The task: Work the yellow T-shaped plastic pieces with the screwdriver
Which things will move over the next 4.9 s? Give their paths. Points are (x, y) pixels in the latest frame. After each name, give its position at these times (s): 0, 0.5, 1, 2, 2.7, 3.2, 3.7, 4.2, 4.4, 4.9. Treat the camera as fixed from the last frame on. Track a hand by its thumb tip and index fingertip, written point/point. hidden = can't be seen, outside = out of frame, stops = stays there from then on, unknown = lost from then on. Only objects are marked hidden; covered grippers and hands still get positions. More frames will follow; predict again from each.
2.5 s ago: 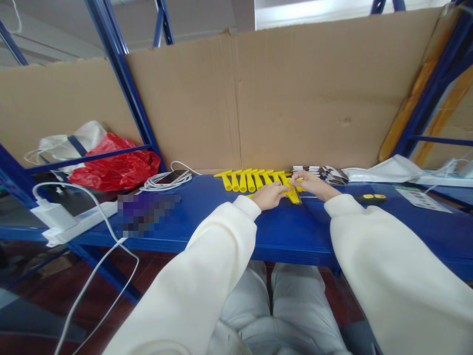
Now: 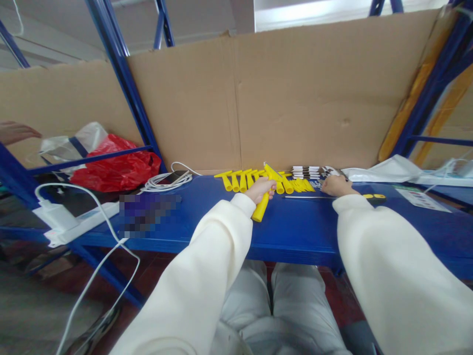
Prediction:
black and yellow screwdriver: (365, 196) (365, 196) (365, 196) (365, 196) (348, 198) (337, 170) (337, 170) (349, 169) stops
right hand: (323, 187)/(322, 185) (319, 188)/(317, 189) (285, 182)/(288, 184) (282, 179)/(284, 177) (364, 204)/(359, 200) (349, 168)/(354, 157) (355, 156)/(357, 158) (369, 160)/(372, 160) stops

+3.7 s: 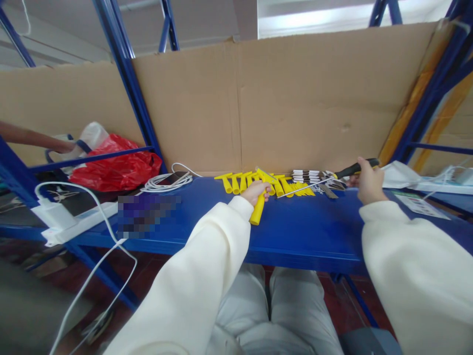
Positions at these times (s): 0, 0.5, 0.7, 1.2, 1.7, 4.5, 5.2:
black and yellow screwdriver: (339, 176) (350, 174) (351, 173) (349, 173) (349, 174) (325, 174) (325, 172)
left hand: (270, 188)/(268, 184) (272, 188)/(267, 183) (272, 189)/(267, 185) (271, 191)/(270, 187) (272, 190)/(270, 186) (261, 185)/(261, 182) (260, 184)/(262, 183)
right hand: (356, 162)/(358, 164) (370, 166)/(373, 166) (374, 165)/(374, 164) (372, 165)/(374, 165) (372, 165)/(374, 165) (351, 159)/(355, 166) (352, 161)/(352, 168)

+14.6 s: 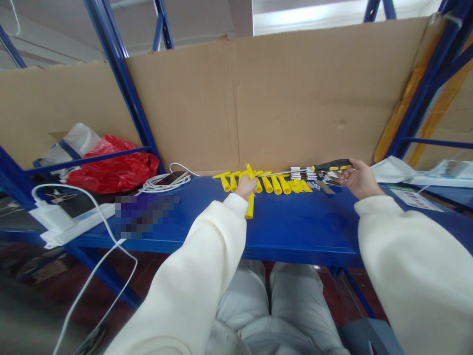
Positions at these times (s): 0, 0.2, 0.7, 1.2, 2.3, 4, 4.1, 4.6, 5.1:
black and yellow screwdriver: (318, 168) (318, 169) (316, 166) (316, 166) (316, 169) (307, 184) (305, 189) (308, 195) (306, 195)
right hand: (344, 155)/(349, 164) (344, 154)/(349, 165) (346, 160)/(345, 163) (342, 154)/(343, 166) (343, 161)/(342, 166) (326, 177)/(325, 180) (322, 183)/(323, 186) (316, 190)/(325, 189) (334, 188)/(336, 187)

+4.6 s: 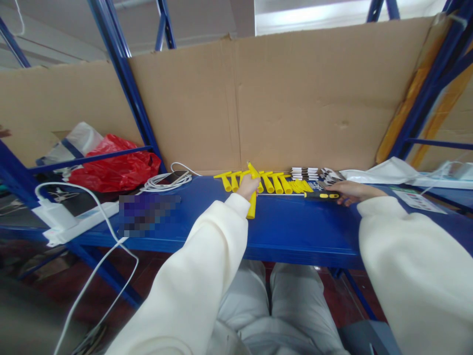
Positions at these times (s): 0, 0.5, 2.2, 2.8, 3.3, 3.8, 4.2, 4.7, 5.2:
yellow T-shaped plastic scraper: (253, 189) (254, 190) (266, 190) (267, 190) (268, 190) (271, 188) (272, 188) (272, 186) (277, 186)
left hand: (260, 181)/(260, 179) (259, 181)/(261, 179) (267, 193)/(272, 180) (267, 193)/(272, 180) (267, 193)/(272, 179) (273, 190)/(280, 178) (274, 190)/(283, 177) (274, 188)/(282, 175) (272, 191)/(279, 178)
right hand: (318, 191)/(326, 190) (335, 189)/(338, 187) unknown

